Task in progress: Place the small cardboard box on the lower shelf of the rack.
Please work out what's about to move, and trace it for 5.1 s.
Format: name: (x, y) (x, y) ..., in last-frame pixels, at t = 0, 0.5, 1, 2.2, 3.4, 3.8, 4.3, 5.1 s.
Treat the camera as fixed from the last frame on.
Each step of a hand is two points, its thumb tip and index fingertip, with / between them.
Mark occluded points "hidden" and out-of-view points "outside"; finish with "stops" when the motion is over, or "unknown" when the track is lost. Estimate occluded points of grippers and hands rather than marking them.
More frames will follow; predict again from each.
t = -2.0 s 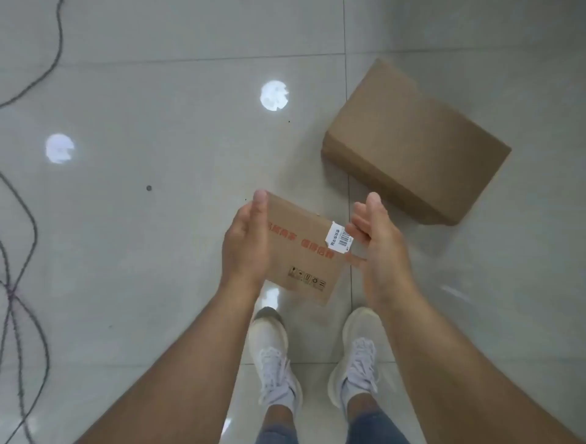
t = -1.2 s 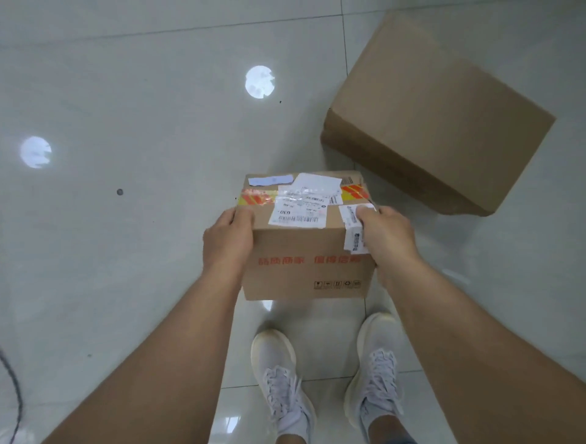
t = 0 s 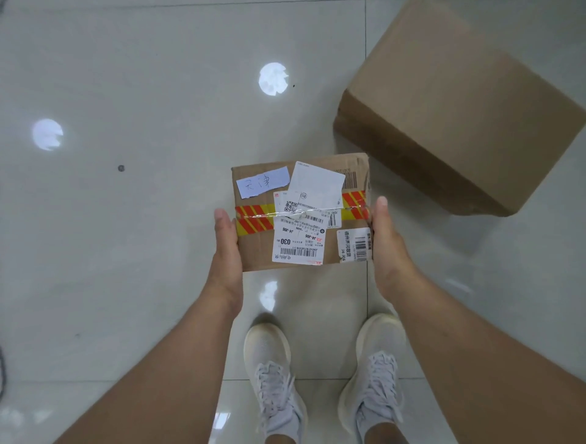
small cardboard box with red and yellow tape: (302, 213) (370, 177) hidden hidden hidden hidden hidden hidden
left hand: (224, 204)/(270, 207) (211, 161)/(305, 178) unknown
right hand: (376, 200)/(336, 216) (495, 161)/(408, 179) unknown

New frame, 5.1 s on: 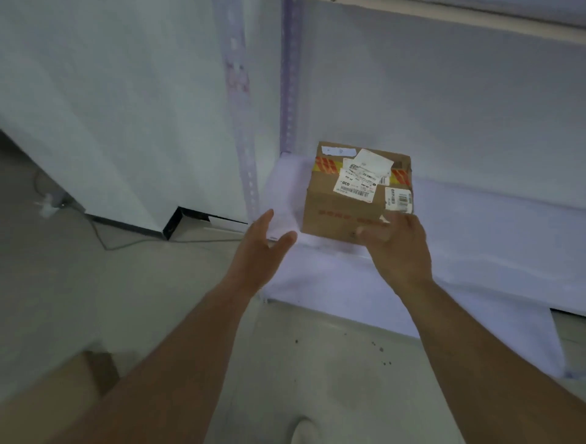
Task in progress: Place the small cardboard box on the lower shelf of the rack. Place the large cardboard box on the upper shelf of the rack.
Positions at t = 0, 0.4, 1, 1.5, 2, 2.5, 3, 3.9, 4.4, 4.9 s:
large brown cardboard box: (60, 400) (60, 400) (60, 400) (60, 400) (60, 400) (52, 416) (60, 406) (69, 423) (56, 389) (64, 403)
left hand: (292, 233)/(272, 207) (54, 343)/(53, 317) outside outside outside outside outside outside outside outside
right hand: (360, 227)/(379, 214) (147, 312)/(167, 315) outside outside (9, 356)/(33, 370) (46, 362)/(76, 358) (54, 351)/(75, 347) (60, 366)/(95, 367) (73, 377)/(87, 362) (87, 366)/(101, 371)

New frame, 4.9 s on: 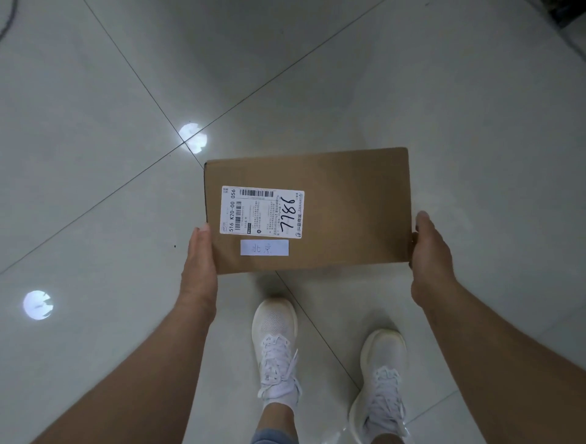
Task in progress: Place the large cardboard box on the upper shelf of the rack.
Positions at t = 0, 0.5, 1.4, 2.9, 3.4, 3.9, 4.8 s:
large brown cardboard box: (309, 211) (319, 191) hidden hidden hidden hidden hidden
left hand: (207, 225)/(230, 225) (187, 211)/(224, 209) unknown
right hand: (422, 211)/(405, 222) (459, 206)/(434, 211) unknown

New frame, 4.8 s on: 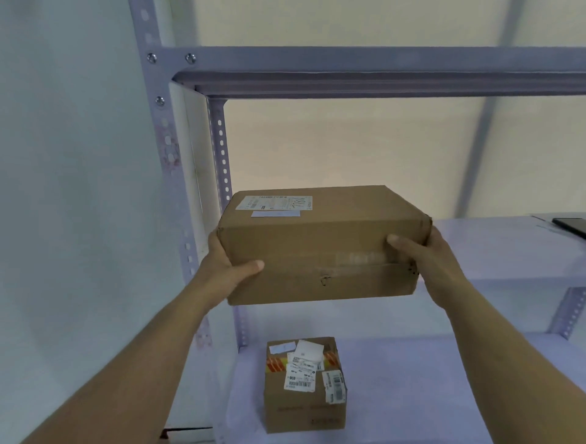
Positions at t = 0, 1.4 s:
large brown cardboard box: (322, 244) (317, 227)
left hand: (265, 257)/(230, 225) (263, 245)/(237, 229)
right hand: (387, 235)/(400, 220) (368, 244)/(386, 219)

